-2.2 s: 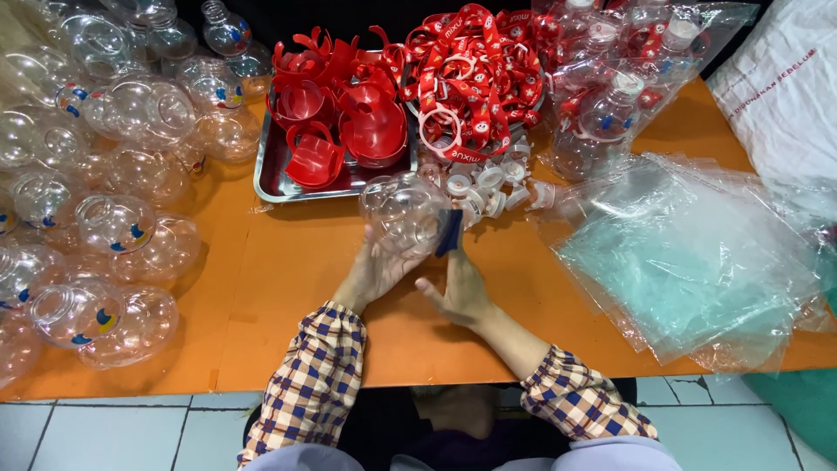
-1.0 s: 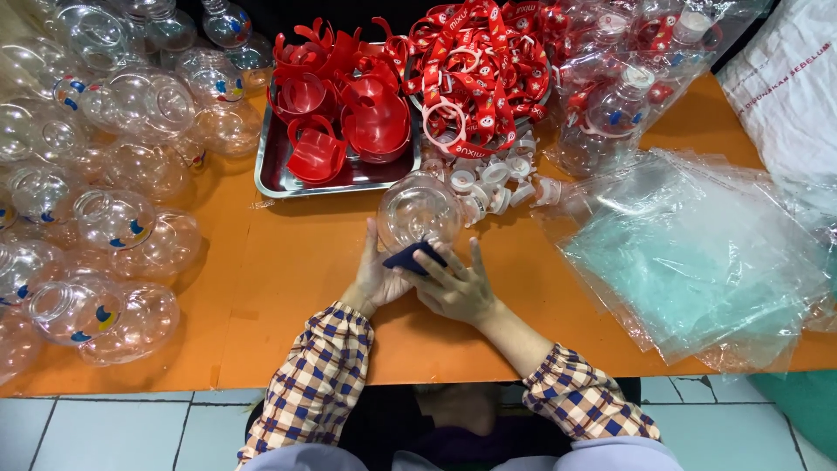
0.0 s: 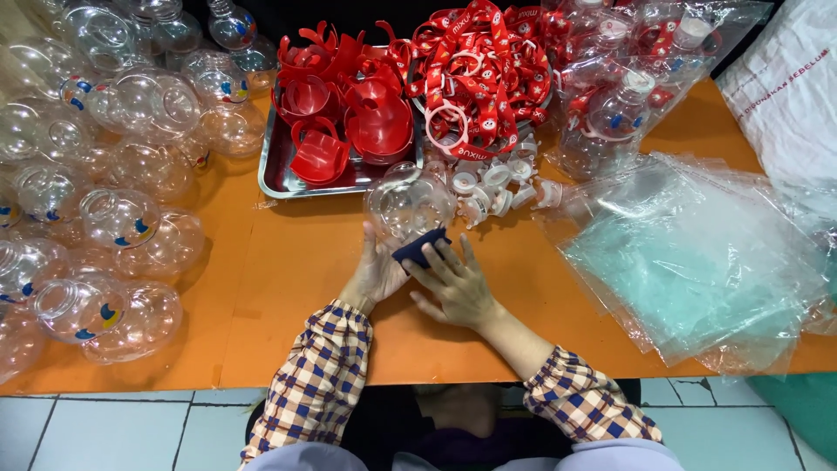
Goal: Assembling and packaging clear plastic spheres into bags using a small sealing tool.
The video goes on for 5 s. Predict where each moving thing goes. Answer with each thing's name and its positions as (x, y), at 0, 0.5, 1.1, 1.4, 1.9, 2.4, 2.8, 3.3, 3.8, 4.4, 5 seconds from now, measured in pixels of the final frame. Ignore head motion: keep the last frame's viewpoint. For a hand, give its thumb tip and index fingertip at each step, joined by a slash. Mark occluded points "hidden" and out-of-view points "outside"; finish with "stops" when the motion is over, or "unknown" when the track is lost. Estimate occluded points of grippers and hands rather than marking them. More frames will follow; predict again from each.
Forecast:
clear snowman-shaped plastic bottle: (412, 209) (427, 222) (427, 224) (432, 229) (422, 220) (420, 212) (419, 208) (404, 210) (424, 221) stops
small dark blue cloth: (420, 249) (442, 244) (443, 244) (458, 231) (460, 226) (449, 229) (427, 248) (451, 230) (461, 231) stops
left hand: (363, 215)/(432, 217) (430, 253)/(423, 228) (441, 275)/(415, 220) (435, 275)/(416, 224) (425, 260)/(406, 217) (414, 246)/(401, 213) (400, 236)/(395, 206) (391, 235)/(392, 201) (427, 267)/(405, 210) (434, 275)/(413, 220) (431, 271)/(410, 216)
right hand: (411, 294)/(401, 262) (426, 296)/(424, 250) (435, 287)/(425, 249) (480, 253)/(456, 224) (450, 255)/(458, 215) (427, 264)/(444, 220) (418, 284)/(409, 257) (438, 262)/(457, 227) (459, 256)/(455, 215) (474, 248)/(457, 215) (440, 271)/(458, 216)

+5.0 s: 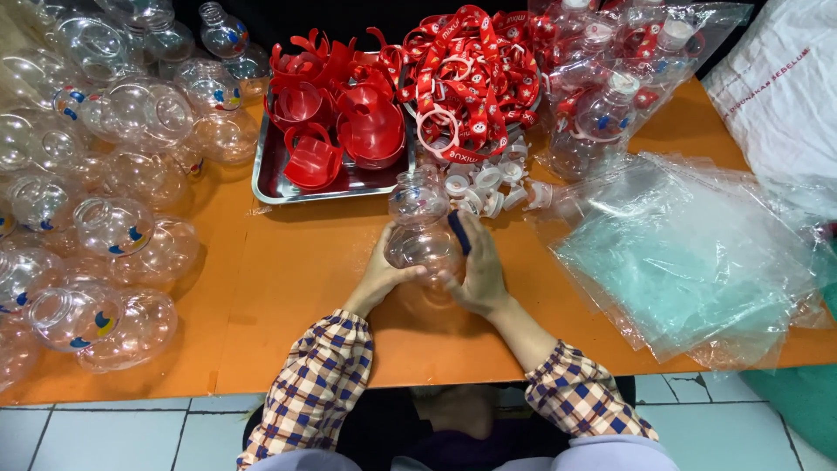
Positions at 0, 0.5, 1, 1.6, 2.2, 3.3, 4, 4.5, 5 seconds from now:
clear snowman-shaped plastic bottle: (422, 230) (418, 213) (414, 210) (422, 221) (434, 233) (422, 221) (414, 213) stops
small dark blue cloth: (459, 232) (467, 226) (436, 245) (454, 228) (458, 229) (453, 227) (454, 225) (443, 231) (431, 240)
left hand: (428, 274)/(406, 220) (384, 236)/(395, 207) (375, 233)/(410, 210) (401, 250)/(409, 213) (417, 267)/(411, 221) (422, 257)/(396, 210) (395, 232)/(396, 208) (392, 230)/(396, 209) (382, 223)/(399, 210)
right hand: (437, 273)/(454, 219) (438, 263)/(472, 212) (422, 302)/(418, 259) (458, 256)/(449, 222) (477, 228)/(461, 212) (451, 249)/(447, 216) (448, 251)/(448, 216) (430, 260)/(430, 229) (406, 279)/(411, 246)

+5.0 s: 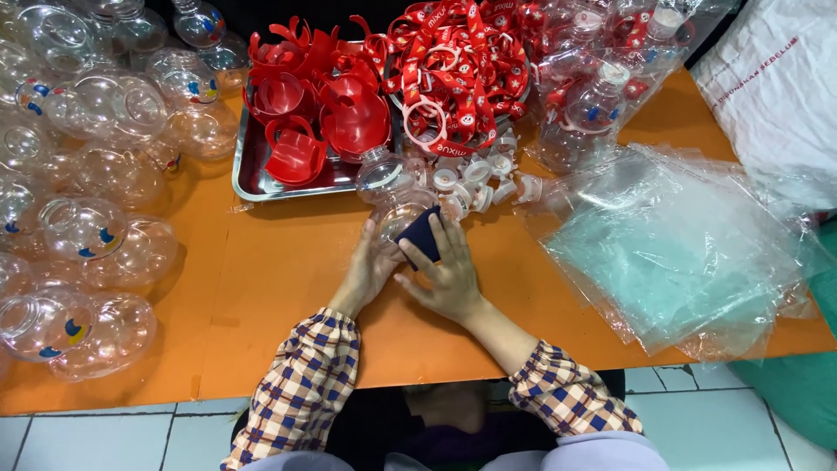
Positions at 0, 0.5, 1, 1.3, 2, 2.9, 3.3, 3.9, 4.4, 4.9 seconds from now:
clear snowman-shaped plastic bottle: (400, 207) (410, 213) (406, 213) (415, 223) (417, 227) (419, 232) (418, 232) (412, 218) (404, 212) (402, 218)
small dark blue cloth: (420, 235) (460, 225) (435, 234) (445, 236) (442, 235) (444, 243) (454, 226) (431, 242) (429, 236) (435, 228)
left hand: (369, 218)/(387, 204) (383, 243)/(388, 214) (394, 242)/(396, 213) (410, 252)/(401, 213) (412, 259)/(402, 214) (416, 271)/(405, 225) (413, 267)/(402, 224) (410, 256)/(402, 213) (397, 236)/(393, 207) (386, 229)/(391, 209)
right hand: (395, 275)/(399, 242) (430, 254)/(465, 203) (420, 268)/(415, 237) (440, 266)/(431, 229) (440, 271)/(426, 231) (431, 295)/(425, 239) (473, 238)/(448, 214) (431, 273)/(414, 244) (420, 268)/(412, 241) (425, 260)/(427, 227)

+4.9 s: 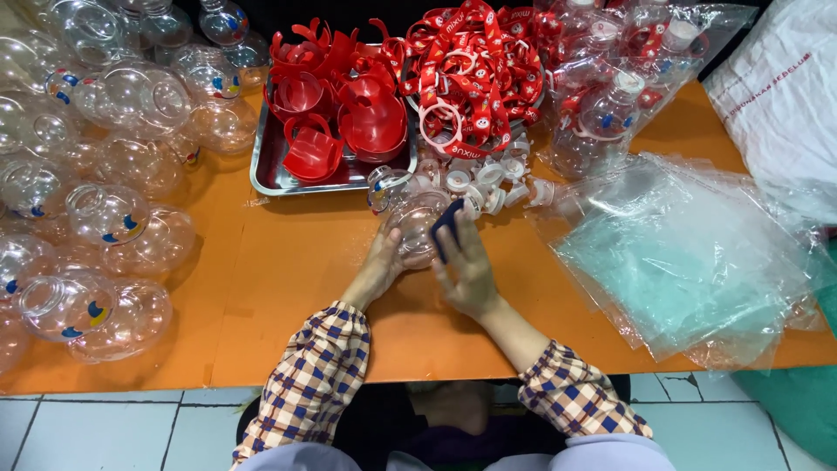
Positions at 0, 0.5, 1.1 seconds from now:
small dark blue cloth: (446, 228) (464, 223) (450, 229)
left hand: (398, 227)/(402, 208) (393, 228)/(393, 207) (408, 245)/(409, 208)
right hand: (435, 258)/(438, 226) (424, 260)/(469, 210) (450, 262)/(440, 227)

